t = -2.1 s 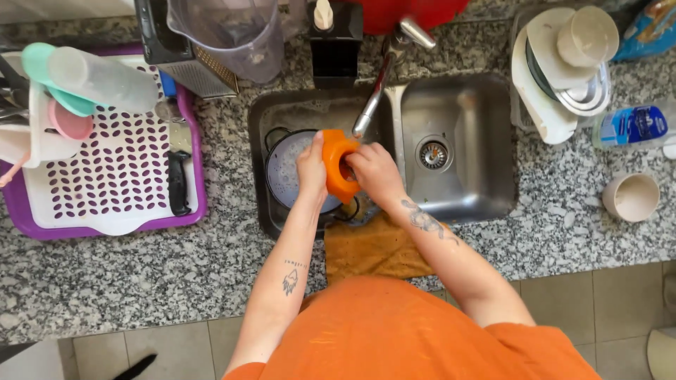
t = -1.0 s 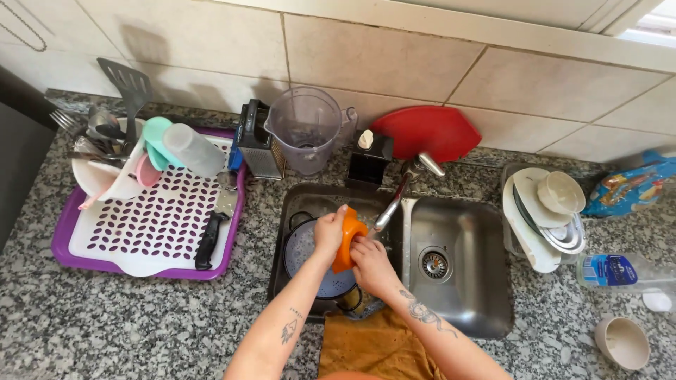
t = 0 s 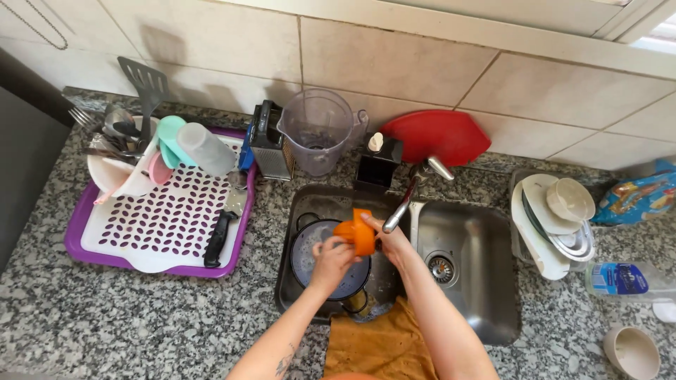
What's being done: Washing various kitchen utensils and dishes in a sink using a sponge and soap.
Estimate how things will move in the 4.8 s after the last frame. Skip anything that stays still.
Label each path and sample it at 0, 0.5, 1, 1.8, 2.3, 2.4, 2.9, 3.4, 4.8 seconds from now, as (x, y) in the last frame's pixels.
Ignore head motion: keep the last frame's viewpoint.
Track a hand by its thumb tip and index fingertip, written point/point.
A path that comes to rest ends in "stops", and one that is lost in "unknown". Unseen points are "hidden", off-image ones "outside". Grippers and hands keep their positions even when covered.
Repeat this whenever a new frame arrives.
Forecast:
orange plastic citrus juicer: (357, 233) (360, 236) (364, 230) (359, 225) (359, 232) (361, 231) (368, 246) (383, 252) (382, 239)
left hand: (358, 258)/(353, 258) (351, 219)/(363, 228) (362, 210)/(367, 219) (345, 210)/(362, 220) (349, 216)/(359, 224) (355, 220)/(352, 223) (377, 234)/(358, 230) (402, 263)/(378, 224) (320, 306)/(320, 304)
right hand: (359, 212)/(356, 222) (372, 254)/(367, 251) (374, 255)/(362, 243) (365, 249)/(364, 233) (363, 245)/(361, 237) (379, 233)/(377, 232) (386, 225)/(380, 226) (398, 216)/(392, 215) (375, 248)/(395, 226)

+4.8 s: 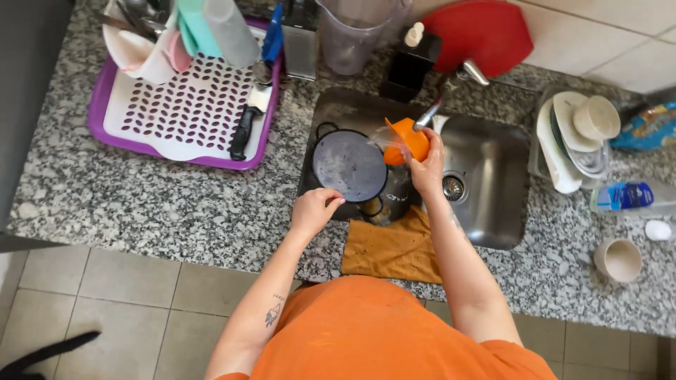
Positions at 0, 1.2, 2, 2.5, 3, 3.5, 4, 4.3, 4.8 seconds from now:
orange plastic citrus juicer: (408, 142) (411, 180) (217, 91) (210, 88) stops
light blue colander: (349, 166) (349, 166) (349, 166) (349, 166) (340, 166) (374, 147) (379, 128) (380, 131) (375, 159)
yellow sponge: (371, 207) (371, 207) (371, 207) (381, 171) (393, 128) (344, 154) (387, 148) hidden hidden
left hand: (343, 201)/(344, 200) (346, 214)/(347, 211) (237, 101)/(201, 91) (266, 104)/(235, 87) (332, 186)/(313, 181) (354, 167)/(337, 129) (350, 149)/(372, 111) (345, 143)/(377, 110) (346, 167)/(334, 135)
right hand: (401, 149)/(424, 127) (404, 205)/(408, 172) (399, 168)/(400, 159) (375, 204)/(380, 194) (387, 143)/(391, 137) (332, 164)/(336, 151) (388, 137)/(385, 147) (384, 149)/(379, 161) (411, 168)/(412, 168)

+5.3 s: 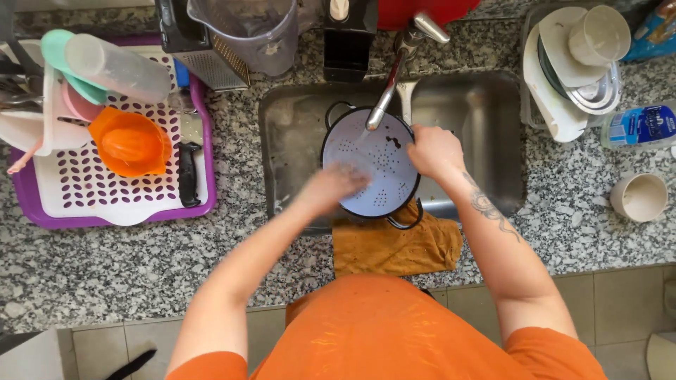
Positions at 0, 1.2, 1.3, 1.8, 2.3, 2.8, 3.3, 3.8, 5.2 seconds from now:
light blue colander: (370, 163) (344, 164) (337, 158) (333, 162) (325, 153) (333, 166) (335, 165) (334, 158) (319, 152)
yellow sponge: hidden (326, 128) (311, 157) (349, 160) (326, 177) (367, 144) hidden hidden (361, 146)
left hand: (356, 203)/(375, 178) (313, 144)/(327, 154) (302, 145)/(316, 151) (291, 146)/(301, 152) (282, 146)/(295, 152) (287, 151)/(299, 157) (299, 156)/(311, 161) (307, 147)/(321, 160) (293, 157)/(302, 160)
right hand: (410, 148)/(416, 141) (340, 140)/(329, 123) (333, 170)/(318, 154) (349, 171)/(344, 163) (336, 183)/(329, 179) (362, 132)/(367, 129) (344, 114)/(347, 114) (331, 122)/(337, 128) (347, 137)/(355, 142)

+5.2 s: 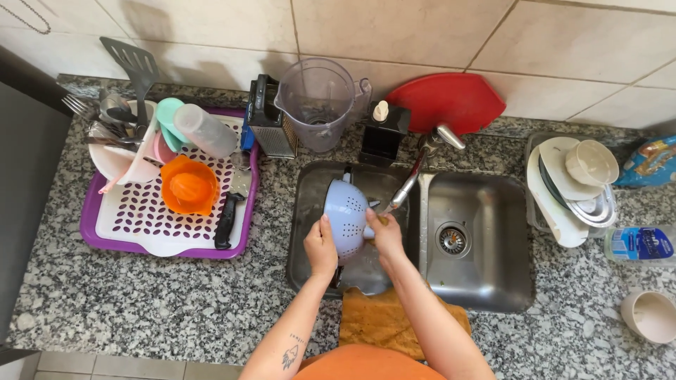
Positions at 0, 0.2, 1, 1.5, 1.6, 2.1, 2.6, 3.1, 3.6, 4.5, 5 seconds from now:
light blue colander: (345, 220) (341, 218) (351, 226) (343, 214) (344, 214) (350, 223) (348, 218) (365, 243) (389, 269) (467, 243) (459, 248)
yellow sponge: (382, 221) (381, 220) (381, 221) (382, 221) (382, 223) (386, 224) (399, 241) (413, 260) (448, 264) (510, 270) (500, 270)
left hand: (323, 220)/(330, 224) (324, 225)/(328, 235) (348, 258)/(347, 234) (344, 213)/(344, 211) (347, 211)/(347, 209) (356, 258)/(354, 256) (358, 262)/(362, 261) (352, 270)/(352, 259) (367, 301)/(366, 299) (443, 242)/(435, 246) (360, 237)/(355, 232)
right hand: (372, 210)/(378, 216) (399, 205)/(388, 212) (371, 203)/(380, 204) (370, 221)/(384, 218) (375, 222)/(385, 218) (397, 204)/(388, 213) (382, 209)/(379, 216) (408, 246)/(416, 248) (470, 257)/(461, 269) (497, 260)/(503, 258) (492, 255)/(495, 257)

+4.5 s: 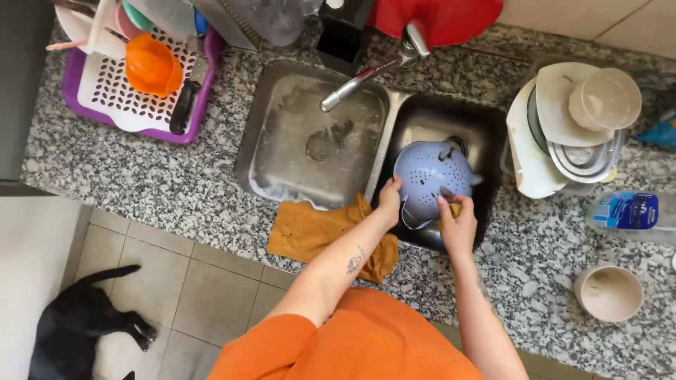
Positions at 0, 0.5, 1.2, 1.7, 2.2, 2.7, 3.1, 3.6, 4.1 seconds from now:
yellow sponge: (454, 210) (442, 207) (383, 100) (333, 25) (361, 61) (548, 134) (549, 127) (565, 148) (517, 149)
translucent plastic cup: (605, 100) (605, 100) (605, 100) (605, 100) (605, 100) (605, 100) (590, 103) (614, 83) (550, 83)
chrome faucet spout: (357, 82) (357, 82) (357, 82) (357, 82) (357, 82) (388, 92) (384, 101) (380, 73) (357, 79)
left hand: (399, 171)/(396, 175) (321, 151)/(319, 146) (315, 131)/(313, 128) (309, 3)/outside (309, 38)/(315, 11) (381, 125)/(373, 112) (352, 144)/(349, 135) (358, 103)/(370, 100) (336, 157)/(340, 152)
right hand: (443, 197)/(453, 197) (437, 189)/(443, 194) (393, 105)/(409, 99) (338, 16)/(346, 9) (368, 62)/(390, 50) (563, 133)/(587, 128) (579, 118)/(575, 117) (574, 124)/(593, 110) (534, 119)/(532, 112)

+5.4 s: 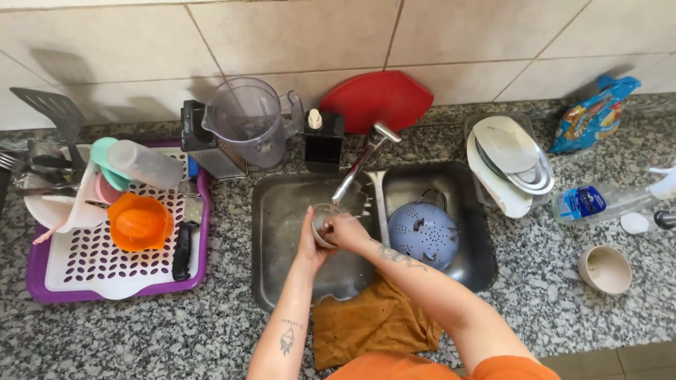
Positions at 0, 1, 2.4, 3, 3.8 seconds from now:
left hand: (310, 209)/(335, 218) (312, 215)/(326, 215) (288, 218)/(300, 220) (315, 208)/(320, 204) (337, 207)/(338, 200)
right hand: (324, 233)/(324, 229) (323, 207)/(326, 213) (339, 200)/(321, 215) (330, 232)/(328, 227) (323, 212)/(324, 219)

